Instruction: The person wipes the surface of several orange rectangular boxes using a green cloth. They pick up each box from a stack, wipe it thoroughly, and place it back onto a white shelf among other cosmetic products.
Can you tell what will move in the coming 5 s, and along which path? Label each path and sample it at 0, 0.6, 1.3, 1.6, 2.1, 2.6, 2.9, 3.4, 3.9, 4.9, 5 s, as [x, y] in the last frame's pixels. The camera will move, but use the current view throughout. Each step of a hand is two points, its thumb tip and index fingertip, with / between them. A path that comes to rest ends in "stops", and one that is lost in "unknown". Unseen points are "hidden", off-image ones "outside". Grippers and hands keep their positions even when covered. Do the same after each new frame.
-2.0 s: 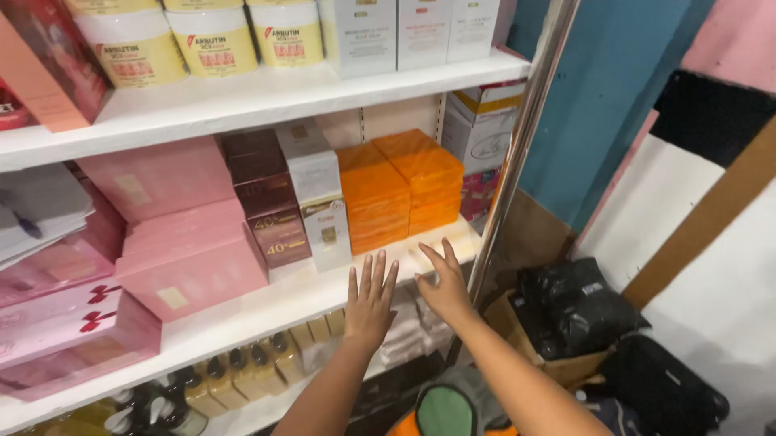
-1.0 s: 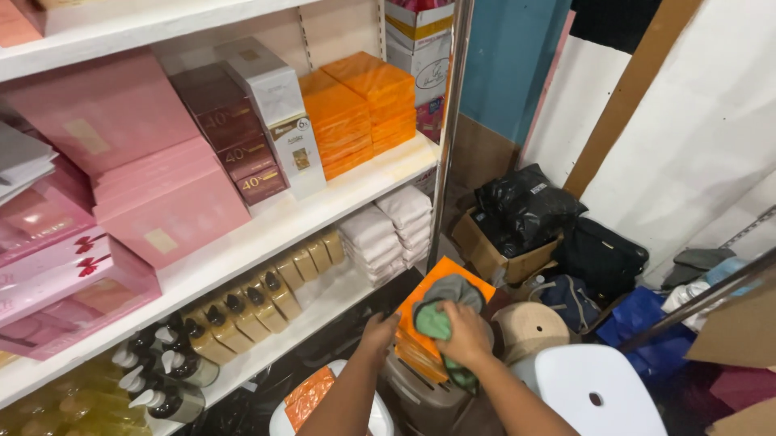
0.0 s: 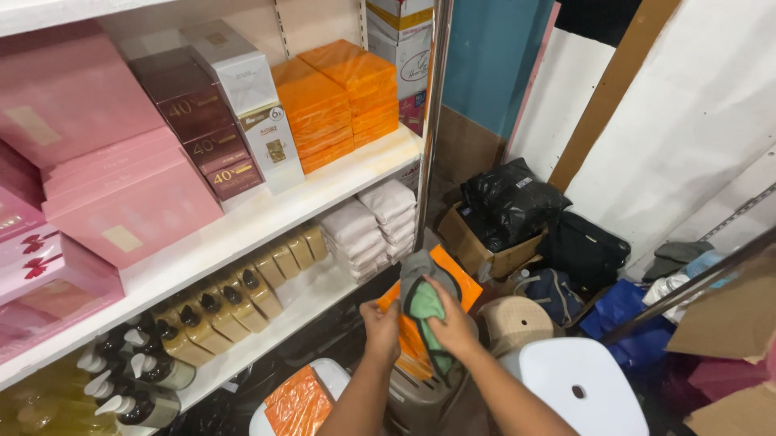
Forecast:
green and grey cloth: [429, 303] [438, 275] [463, 234] [354, 249] [492, 204] [452, 257] [466, 252] [460, 248] [471, 273] [460, 194] [466, 198]
orange plastic-wrapped box: [420, 305] [411, 311] [423, 284] [444, 254] [402, 249] [413, 208] [408, 208] [407, 225] [408, 222] [359, 224] [367, 223]
left hand: [396, 300]/[381, 301] [402, 286]/[383, 279] [389, 262]/[374, 251] [366, 240]/[363, 222] [343, 247]/[330, 231] [352, 238]/[348, 217] [365, 236]/[346, 215] [360, 249]/[378, 230] [346, 244]/[365, 224] [322, 249]/[324, 230] [316, 259]/[328, 230]
right hand: [433, 316]/[427, 275] [443, 283]/[451, 242] [456, 225]/[447, 194] [360, 262]/[338, 211] [498, 205]/[511, 178] [464, 237]/[448, 226] [464, 242]/[451, 221] [443, 222]/[422, 207] [478, 199]/[442, 193] [439, 205]/[449, 173] [443, 188]/[466, 151]

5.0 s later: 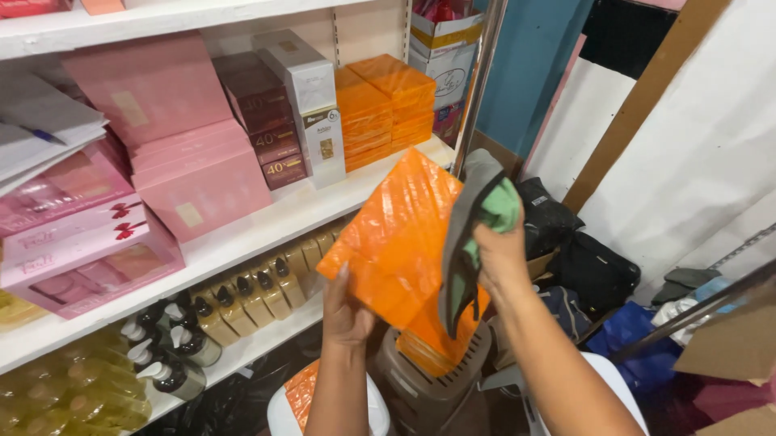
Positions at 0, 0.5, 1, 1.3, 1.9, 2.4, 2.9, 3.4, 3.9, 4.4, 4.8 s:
green and grey cloth: [483, 220] [469, 194] [398, 224] [444, 236] [439, 316] stops
orange plastic-wrapped box: [395, 237] [440, 270] [391, 275] [385, 252] [386, 254] [415, 173] [407, 122] [379, 112] [375, 109] [370, 110] [367, 110]
left hand: [345, 267]/[356, 241] [419, 300]/[412, 252] [401, 291]/[380, 247] [383, 287]/[364, 243] [371, 285]/[358, 244] [394, 194]/[383, 171] [395, 144]/[382, 136] [373, 145]/[366, 143] [365, 143]/[365, 150] [357, 131]/[357, 145] [374, 146]/[366, 155]
right hand: [466, 210]/[489, 178] [471, 204]/[470, 166] [403, 274]/[393, 227] [449, 241]/[445, 205] [453, 252]/[442, 251] [451, 181]/[441, 164] [429, 127]/[418, 120] [388, 108]/[377, 107] [397, 137]/[391, 117] [387, 134]/[387, 112] [386, 139]/[390, 118]

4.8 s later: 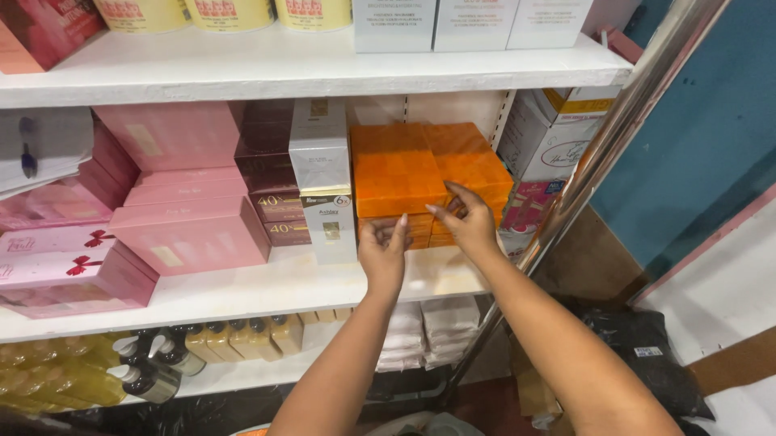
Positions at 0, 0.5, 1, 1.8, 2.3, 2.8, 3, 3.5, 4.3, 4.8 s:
green and grey cloth: [430, 429] [430, 429] [430, 429] [430, 429] [430, 429] [430, 429] [430, 429] [430, 429] outside outside
orange plastic-wrapped box: [399, 179] [405, 177] [419, 164] [412, 139] stops
orange plastic-wrapped box: outside outside outside outside outside outside outside outside [426, 413] outside
left hand: [403, 219]/[395, 224] [418, 211]/[397, 208] [459, 214]/[436, 200] [402, 198]/[391, 185] [408, 202]/[391, 184] [418, 217]/[408, 196] [406, 240]/[402, 222] [372, 335]/[376, 315] [381, 416]/[381, 394] outside/[375, 431]
right hand: [429, 211]/[447, 184] [439, 172]/[439, 163] [477, 160]/[469, 150] [429, 180]/[445, 144] [441, 190]/[454, 147] [440, 208]/[460, 165] [435, 226]/[454, 188] [419, 323]/[439, 302] outside outside

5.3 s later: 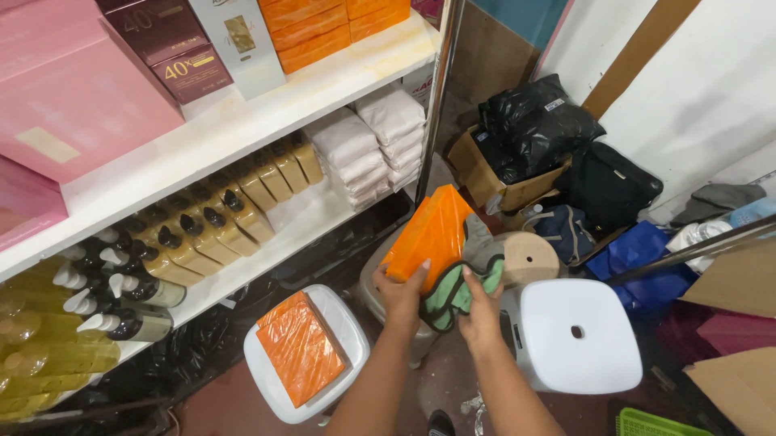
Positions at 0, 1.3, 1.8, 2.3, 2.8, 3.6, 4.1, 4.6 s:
green and grey cloth: [466, 283] [451, 91] [472, 180] [471, 157] [456, 107] [465, 155] [453, 207] [408, 170]
orange plastic-wrapped box: [427, 237] [338, 190] [357, 185] [367, 175] [397, 215] [322, 200] [364, 199] [362, 216]
left hand: [424, 264]/[391, 261] [297, 239]/[306, 200] [306, 232]/[325, 189] [249, 245]/[340, 173] [388, 239]/[371, 185] [342, 231]/[314, 186] [314, 199]/[350, 183] [331, 201]/[378, 189]
right hand: [464, 271]/[490, 266] [444, 123]/[431, 121] [454, 155]/[426, 136] [450, 134]/[424, 130] [431, 126]/[427, 108] [463, 145]/[486, 121] [459, 172]/[422, 166] [406, 194]/[383, 178]

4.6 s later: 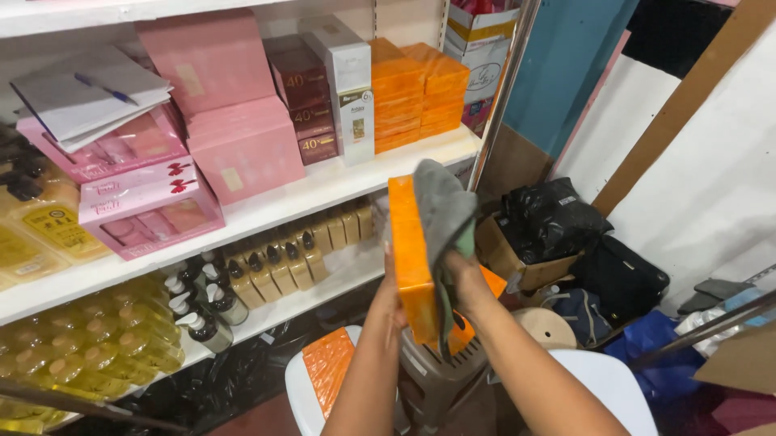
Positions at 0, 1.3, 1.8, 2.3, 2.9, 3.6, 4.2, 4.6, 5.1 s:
green and grey cloth: [446, 230] [427, 245] [438, 266] [400, 226] [449, 259] [445, 290] stops
orange plastic-wrapped box: [412, 257] [384, 256] [379, 231] [409, 292] [375, 251] [423, 201] [460, 92] [449, 54] [441, 51]
left hand: [386, 246]/[421, 243] [354, 229]/[382, 216] [365, 232]/[352, 213] [385, 266]/[367, 225] [365, 254]/[380, 221] [402, 202]/[404, 185] [439, 100]/[403, 76] [432, 53]/[412, 31] [437, 93]/[400, 58]
right hand: [446, 244]/[428, 232] [435, 257]/[435, 225] [449, 281]/[444, 250] [399, 214]/[391, 174] [452, 241]/[462, 224] [466, 212]/[469, 207] [482, 121]/[481, 106] [472, 73]/[460, 72] [473, 46]/[466, 51]

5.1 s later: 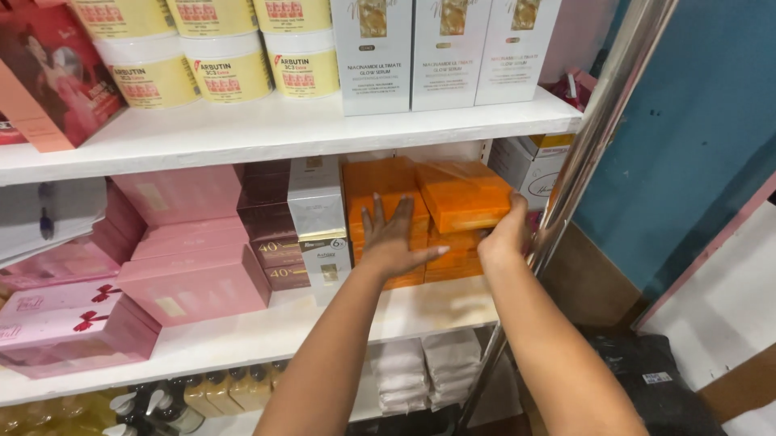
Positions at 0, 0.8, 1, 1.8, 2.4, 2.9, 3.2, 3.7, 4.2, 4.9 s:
orange plastic-wrapped box: [466, 194] [456, 196] [458, 197] [445, 184] [443, 184] [447, 192] [445, 200] [445, 200] [445, 200] hidden
left hand: [445, 254]/[408, 198] [433, 269]/[429, 211] [431, 272]/[430, 212] [430, 266]/[421, 209] [429, 267]/[425, 207] [418, 271]/[420, 209] [407, 311]/[420, 256] outside/[362, 388] outside outside
right hand: [515, 190]/[509, 190] [471, 217]/[511, 216] [445, 228]/[493, 212] [444, 193]/[490, 194] [451, 201]/[490, 189] [437, 233]/[485, 213] [416, 285]/[460, 260] [400, 402]/[435, 385] outside outside

